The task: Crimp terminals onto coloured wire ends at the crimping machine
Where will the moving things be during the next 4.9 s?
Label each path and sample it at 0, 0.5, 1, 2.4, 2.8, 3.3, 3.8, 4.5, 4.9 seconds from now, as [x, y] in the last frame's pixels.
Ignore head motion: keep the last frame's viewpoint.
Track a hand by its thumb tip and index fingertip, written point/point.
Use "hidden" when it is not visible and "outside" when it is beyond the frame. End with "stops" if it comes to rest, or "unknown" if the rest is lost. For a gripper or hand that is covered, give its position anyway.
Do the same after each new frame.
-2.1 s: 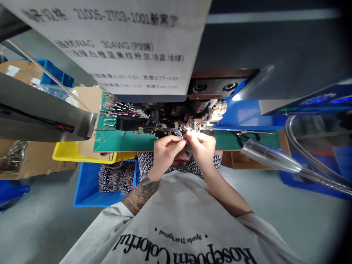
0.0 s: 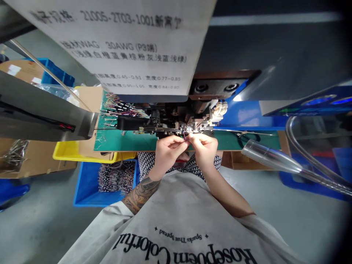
multicoloured wire harness: [185, 139] [184, 139] [184, 139] [184, 138] [185, 139] [184, 138] [185, 139] [183, 149] [187, 173]
left hand: [190, 141]/[186, 145] [189, 142]/[185, 144] [190, 142]/[187, 145] [187, 141]/[185, 143] [191, 142]/[186, 144] [187, 142]/[185, 143] [190, 143]/[184, 145] [186, 148]/[184, 150] [186, 151]/[185, 151]
right hand: [190, 134]/[187, 141] [190, 134]/[186, 139] [189, 134]/[187, 144] [190, 132]/[189, 145] [188, 133]/[187, 144] [187, 134]/[186, 144] [187, 132]/[185, 143] [185, 165]/[179, 164] [189, 181]/[182, 178]

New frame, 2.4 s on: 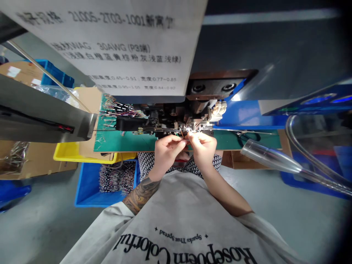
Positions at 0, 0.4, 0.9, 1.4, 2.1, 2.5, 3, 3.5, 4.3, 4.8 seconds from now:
multicoloured wire harness: [183, 139] [184, 139] [184, 138] [184, 139] [182, 149] [187, 173] [182, 191] [180, 206] [176, 201] [244, 148]
left hand: [187, 141]/[184, 143] [190, 143]/[186, 144] [187, 142]/[184, 143] [190, 143]/[184, 145] [185, 149]/[184, 150] [185, 151]/[184, 151] [179, 171]/[178, 166] [173, 191]/[172, 185] [169, 181]/[168, 179] [166, 171]/[165, 170]
right hand: [189, 132]/[189, 145] [188, 133]/[187, 144] [186, 135]/[185, 144] [186, 132]/[185, 144] [184, 165]/[179, 164] [189, 181]/[182, 178] [186, 195]/[178, 192] [185, 207]/[176, 201] [180, 204]/[172, 199] [244, 168]/[250, 158]

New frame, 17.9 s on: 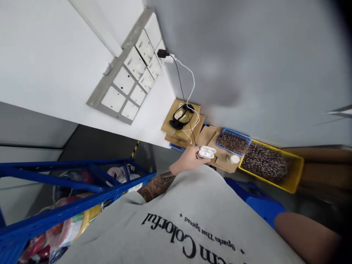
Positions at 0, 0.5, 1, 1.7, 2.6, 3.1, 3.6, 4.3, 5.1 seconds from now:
white earbud case: [207, 153] [209, 155] [211, 152] [206, 149] [163, 125] [165, 120] [165, 120] hidden hidden
left hand: [212, 161]/[210, 154] [213, 165]/[210, 158] [217, 162]/[215, 151] [212, 156]/[210, 147] [165, 122]/[165, 123] [174, 133]/[173, 133] [173, 124]/[171, 124] unknown

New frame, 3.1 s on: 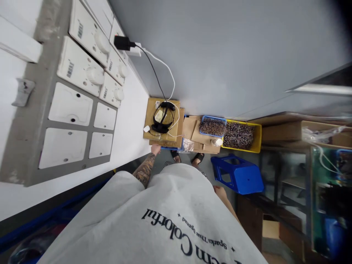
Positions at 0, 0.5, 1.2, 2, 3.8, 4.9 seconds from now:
black headset: [163, 117] [163, 117] [164, 115] [164, 112] [156, 118] [156, 124]
black charging cable: [158, 81] [158, 81] [158, 81] [156, 80] [160, 85] [162, 92]
left hand: [163, 142]/[161, 141] [159, 132]/[156, 131] unknown

